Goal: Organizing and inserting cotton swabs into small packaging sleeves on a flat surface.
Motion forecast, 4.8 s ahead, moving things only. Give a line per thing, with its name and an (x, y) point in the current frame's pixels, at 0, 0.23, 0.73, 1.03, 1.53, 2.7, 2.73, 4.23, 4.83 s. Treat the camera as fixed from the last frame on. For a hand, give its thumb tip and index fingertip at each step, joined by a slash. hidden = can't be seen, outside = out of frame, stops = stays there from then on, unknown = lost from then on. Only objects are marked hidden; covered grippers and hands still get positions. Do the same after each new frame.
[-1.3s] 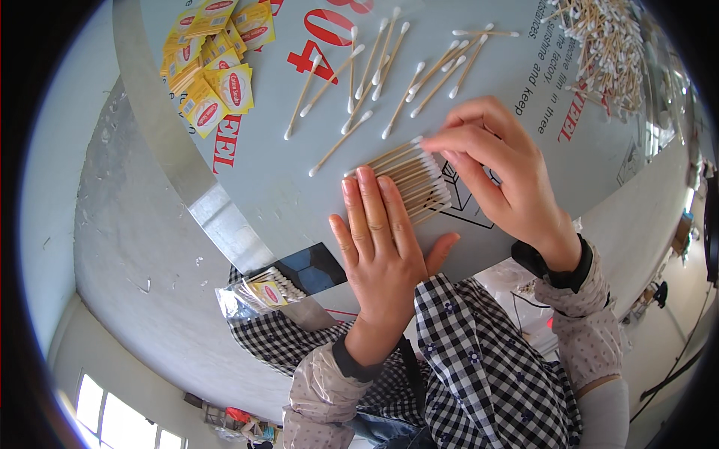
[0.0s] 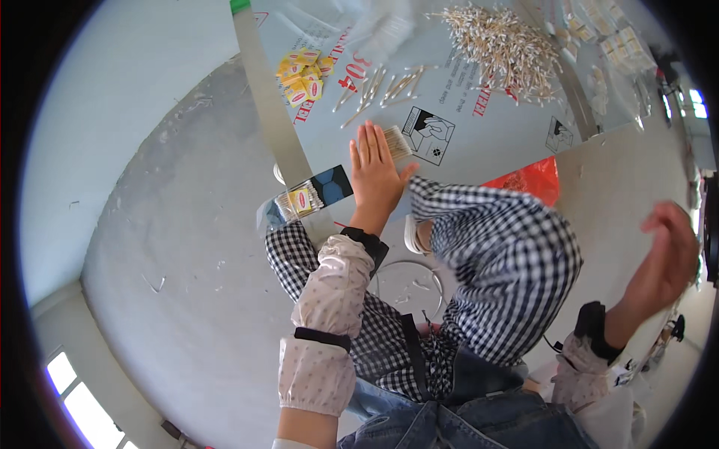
row of wooden cotton swabs: (393, 144) (390, 164) (387, 172) (389, 170) (382, 173) (355, 184) (352, 184) hidden hidden
clear swab sleeve with yellow label: (292, 204) (292, 204) (292, 204) (292, 204) (292, 204) (313, 202) stops
left hand: (415, 166)/(373, 128) (410, 182)/(373, 149) (337, 188)/(327, 168) (340, 163)/(336, 143) (354, 170)/(350, 147) (284, 183)/(287, 194) (288, 179)/(294, 194) stops
right hand: (653, 225)/(656, 200) (503, 178)/(497, 142) (379, 147)/(380, 136) (385, 150)/(395, 149) (388, 142)/(382, 121) (358, 157)/(339, 133) (357, 157)/(339, 133) (325, 172)/(297, 157) (316, 178)/(287, 165)

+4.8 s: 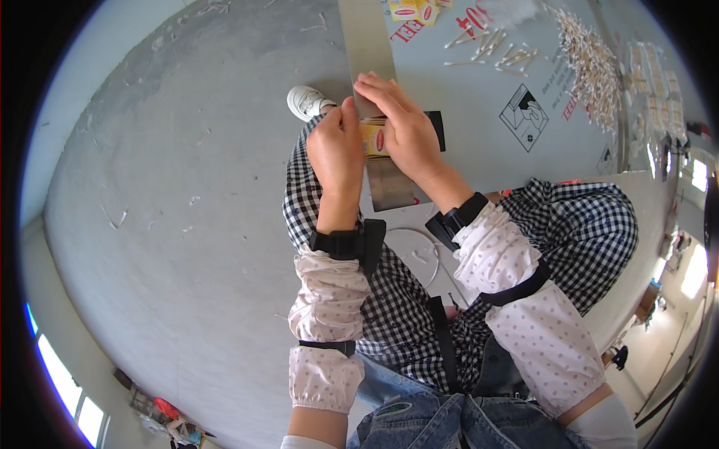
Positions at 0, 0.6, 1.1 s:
clear swab sleeve with yellow label: (371, 139) (361, 142) (353, 142)
left hand: (350, 99)/(350, 127) (346, 102)/(348, 120) (327, 103)/(324, 133)
right hand: (387, 113)/(360, 84) (371, 107)/(344, 83) (436, 113)/(420, 87)

